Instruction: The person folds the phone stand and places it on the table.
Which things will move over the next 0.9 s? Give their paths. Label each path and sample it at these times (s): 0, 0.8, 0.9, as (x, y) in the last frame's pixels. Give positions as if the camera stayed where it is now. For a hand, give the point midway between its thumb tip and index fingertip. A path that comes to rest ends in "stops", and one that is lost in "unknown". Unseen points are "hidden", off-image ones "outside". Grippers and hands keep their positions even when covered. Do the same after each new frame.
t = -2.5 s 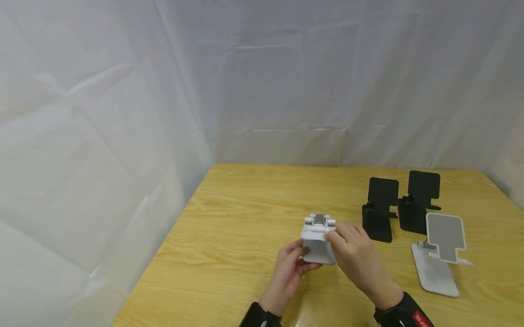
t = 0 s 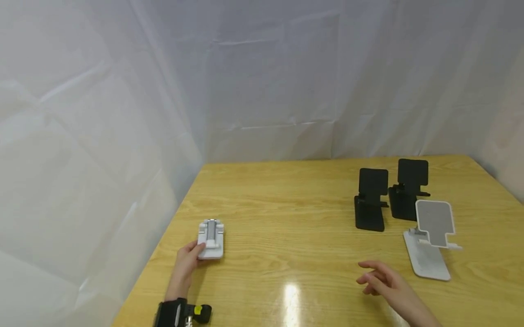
right hand: (352, 263) (359, 271) (361, 271)

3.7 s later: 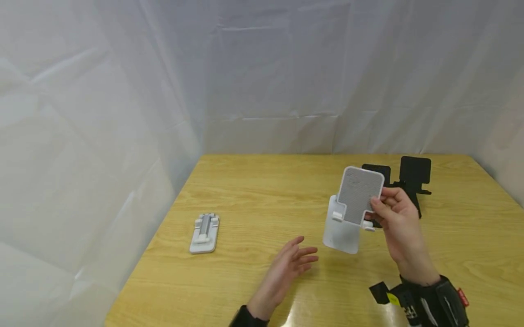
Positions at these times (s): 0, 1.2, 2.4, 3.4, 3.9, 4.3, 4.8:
white phone stand with gray pad: (352, 209) (331, 232) (335, 239) (321, 245) (325, 242) (322, 246) (316, 235)
left hand: (293, 238) (311, 255) (317, 263) (300, 254) (302, 249) (303, 249) (296, 234)
right hand: (364, 194) (331, 201) (331, 207) (329, 220) (330, 216) (324, 229) (314, 252)

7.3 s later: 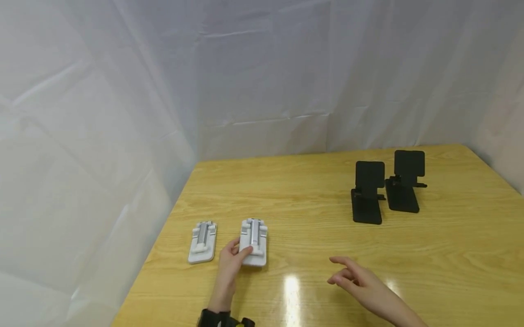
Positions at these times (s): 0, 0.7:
white phone stand with gray pad: (254, 242) (233, 239)
left hand: (240, 240) (221, 240)

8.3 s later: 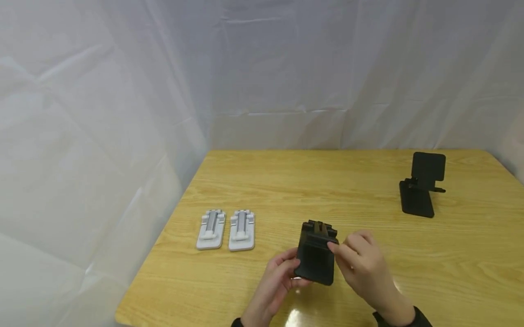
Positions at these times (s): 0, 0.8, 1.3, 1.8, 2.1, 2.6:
black folding phone stand: (316, 251) (314, 239) (321, 246) (321, 245) (321, 246) (312, 253)
right hand: (322, 247) (326, 237) (327, 250) (326, 252) (325, 255) (323, 264)

